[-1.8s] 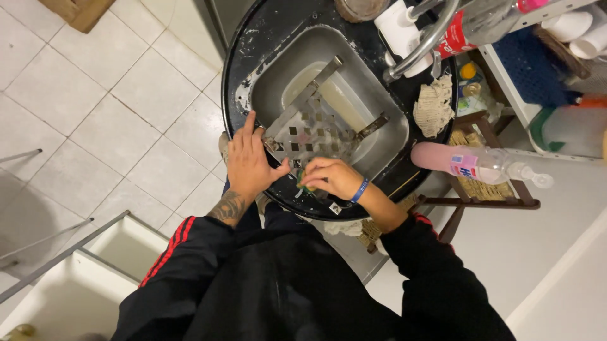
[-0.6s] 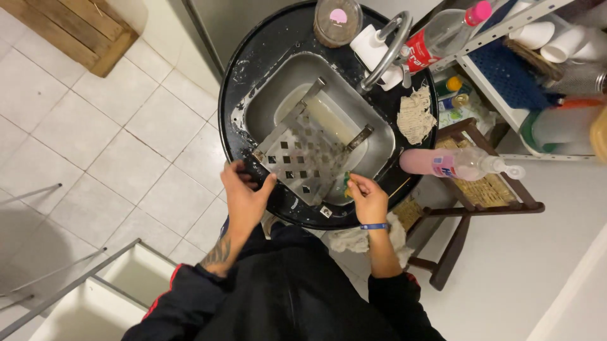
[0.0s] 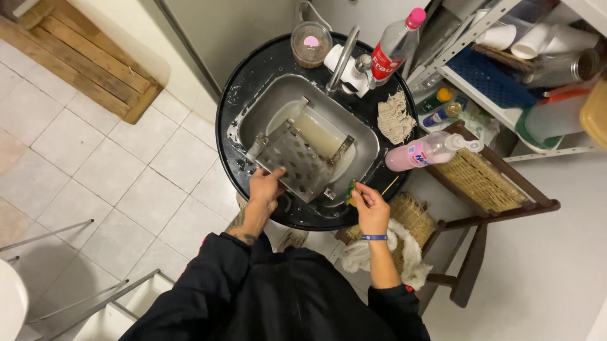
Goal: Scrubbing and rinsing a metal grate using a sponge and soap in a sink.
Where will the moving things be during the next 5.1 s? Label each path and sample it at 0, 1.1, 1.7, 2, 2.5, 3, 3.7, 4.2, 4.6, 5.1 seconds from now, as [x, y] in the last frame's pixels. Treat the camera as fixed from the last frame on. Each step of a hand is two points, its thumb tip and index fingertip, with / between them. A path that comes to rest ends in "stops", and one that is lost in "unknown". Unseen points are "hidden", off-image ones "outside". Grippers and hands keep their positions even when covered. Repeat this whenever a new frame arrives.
perforated metal grate with legs: [296, 159] [250, 141] [243, 142] [244, 139] [246, 140] stops
yellow and green sponge: [354, 194] [326, 179] [292, 158] [277, 164] [289, 145] [288, 144] [288, 150] [291, 151] stops
left hand: [284, 165]/[276, 166] [223, 138]/[220, 132] [222, 152]/[209, 148] [222, 151]/[211, 147] [224, 152]/[213, 147] stops
right hand: [354, 195]/[358, 186] [325, 183]/[328, 172] [288, 165]/[294, 159] [277, 165]/[279, 164] [285, 151]/[287, 149] [285, 149]/[288, 142] [290, 153]/[288, 150] [290, 157]/[289, 154] [289, 163]/[286, 159] [292, 160]/[295, 147]

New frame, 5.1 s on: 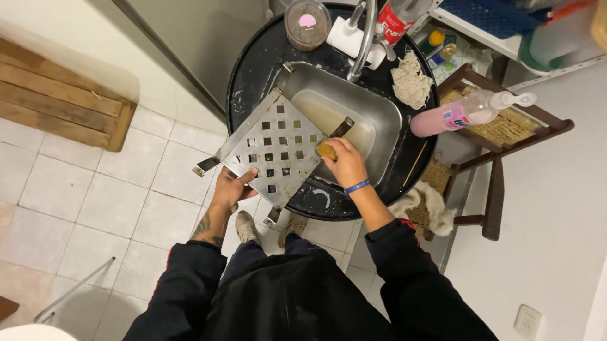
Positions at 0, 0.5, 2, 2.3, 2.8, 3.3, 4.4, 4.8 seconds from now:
perforated metal grate with legs: [275, 150] [276, 145] [275, 143] [273, 142] [275, 143] [278, 143] [283, 143] [286, 144]
yellow and green sponge: [326, 151] [281, 194] [310, 150] [282, 148] [287, 165] [241, 147] [219, 153] [222, 151]
left hand: [255, 171]/[243, 168] [255, 168]/[243, 167] [255, 164]/[243, 162] [254, 163]/[242, 162] [253, 163]/[243, 162] [231, 156]/[236, 157] [246, 160]/[245, 166] [245, 162]/[241, 163]
right hand: [325, 157]/[326, 143] [280, 199]/[277, 195] [309, 152]/[307, 149] [282, 151]/[278, 150] [294, 165]/[286, 164] [249, 150]/[241, 149] [225, 161]/[224, 160] [227, 157]/[231, 156]

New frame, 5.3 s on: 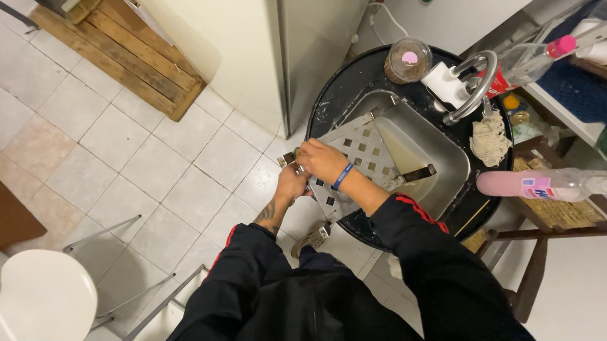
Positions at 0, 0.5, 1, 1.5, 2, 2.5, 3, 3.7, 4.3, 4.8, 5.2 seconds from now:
perforated metal grate with legs: [353, 166] [344, 169] [341, 169] [354, 164] [356, 165] [357, 163] [349, 168] [356, 169] [343, 163] [337, 163] [336, 161]
yellow and green sponge: [299, 154] [358, 116] [363, 123] [297, 150] [292, 154] [293, 153] [316, 151] [309, 161] [305, 162] [312, 162] [316, 165]
left hand: [310, 168]/[305, 170] [315, 165]/[307, 172] [314, 166]/[307, 172] [311, 164]/[307, 173] [315, 165]/[307, 169] [315, 167]/[309, 174] [312, 164]/[301, 172] [301, 167]/[305, 154] [301, 162]/[298, 164] [301, 154]/[293, 162] [300, 153]/[291, 160]
right hand: [300, 161]/[302, 163] [357, 123]/[359, 114] [363, 130]/[364, 124] [299, 158]/[298, 141] [302, 156]/[292, 154] [303, 156]/[292, 157] [324, 155]/[317, 148] [307, 161]/[308, 148] [297, 156]/[304, 152] [305, 155]/[312, 149] [306, 160]/[313, 154]

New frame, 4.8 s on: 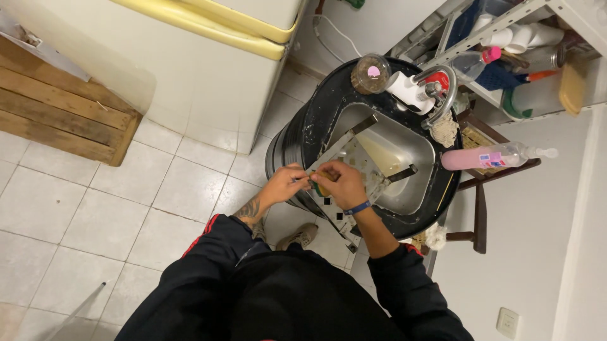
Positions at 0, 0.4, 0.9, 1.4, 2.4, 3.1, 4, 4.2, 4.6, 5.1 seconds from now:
perforated metal grate with legs: [347, 180] [347, 179] [343, 179] [342, 176] [355, 183] [360, 190] [356, 191] [354, 189] [361, 187] [366, 188]
yellow and green sponge: [322, 184] [326, 186] [338, 194] [333, 190] [391, 253] [366, 253] hidden hidden hidden [405, 242]
left hand: [311, 179]/[304, 189] [311, 179]/[303, 188] [312, 180]/[304, 188] [312, 179]/[305, 186] [311, 215]/[302, 216] [362, 254]/[366, 252] [360, 254]/[348, 250] [359, 260]/[358, 249] [358, 258]/[348, 246] [360, 263]/[369, 245]
right hand: [314, 179]/[319, 172] [315, 183]/[319, 175] [331, 189]/[334, 184] [325, 181]/[329, 177] [384, 254]/[391, 240] [365, 253]/[367, 248] [361, 254]/[363, 246] [368, 256]/[368, 250] [370, 252]/[372, 248] [400, 238]/[400, 233]

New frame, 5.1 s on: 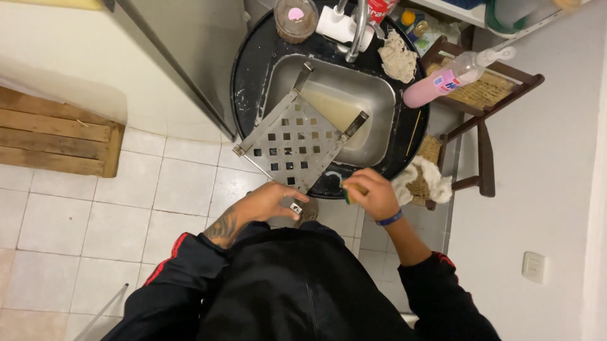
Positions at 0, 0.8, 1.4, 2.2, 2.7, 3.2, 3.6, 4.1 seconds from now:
yellow and green sponge: [354, 192] [358, 118] [383, 128] [357, 132] [350, 132] [356, 126] [359, 121] [345, 134]
left hand: [296, 222]/[307, 202] [349, 128]/[346, 116] [353, 130]/[353, 118] [349, 93]/[349, 119] [347, 93]/[346, 119] [348, 93]/[345, 127] [350, 75]/[348, 116] [347, 81]/[346, 114]
right hand: [348, 189]/[346, 184] [357, 115]/[355, 109] [380, 123]/[378, 118] [352, 129]/[359, 128] [350, 129]/[353, 133] [358, 125]/[362, 125] [361, 123]/[364, 126] [344, 133]/[351, 136]

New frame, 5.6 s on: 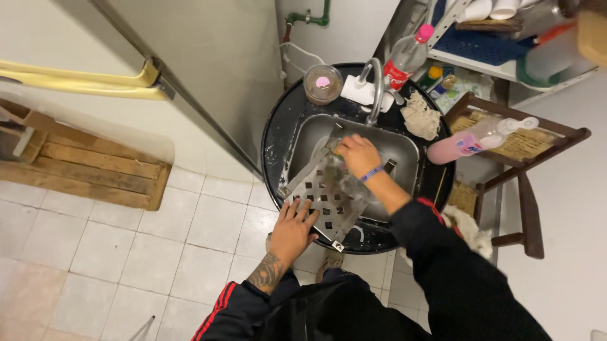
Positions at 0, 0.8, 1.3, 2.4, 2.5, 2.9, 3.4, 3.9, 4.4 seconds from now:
perforated metal grate with legs: [327, 194] [333, 194] [331, 193] [376, 175] [380, 174] [394, 176] [406, 173] [410, 175] [362, 186]
yellow and green sponge: [338, 149] [446, 193] stops
left hand: [316, 238]/[317, 211] [305, 216]/[301, 223] [317, 206]/[311, 205] [336, 169]/[336, 167] [339, 167]/[340, 166] [351, 164]/[348, 161] [374, 176]/[369, 171] [377, 175]/[383, 172] [321, 170]/[317, 161]
right hand: [336, 151]/[339, 153] [402, 159]/[405, 147] [374, 103]/[375, 106] [434, 195]/[425, 207] [434, 194]/[430, 212] [435, 207]/[440, 208] [435, 199]/[443, 189] [437, 220]/[447, 207] [415, 218]/[421, 211]

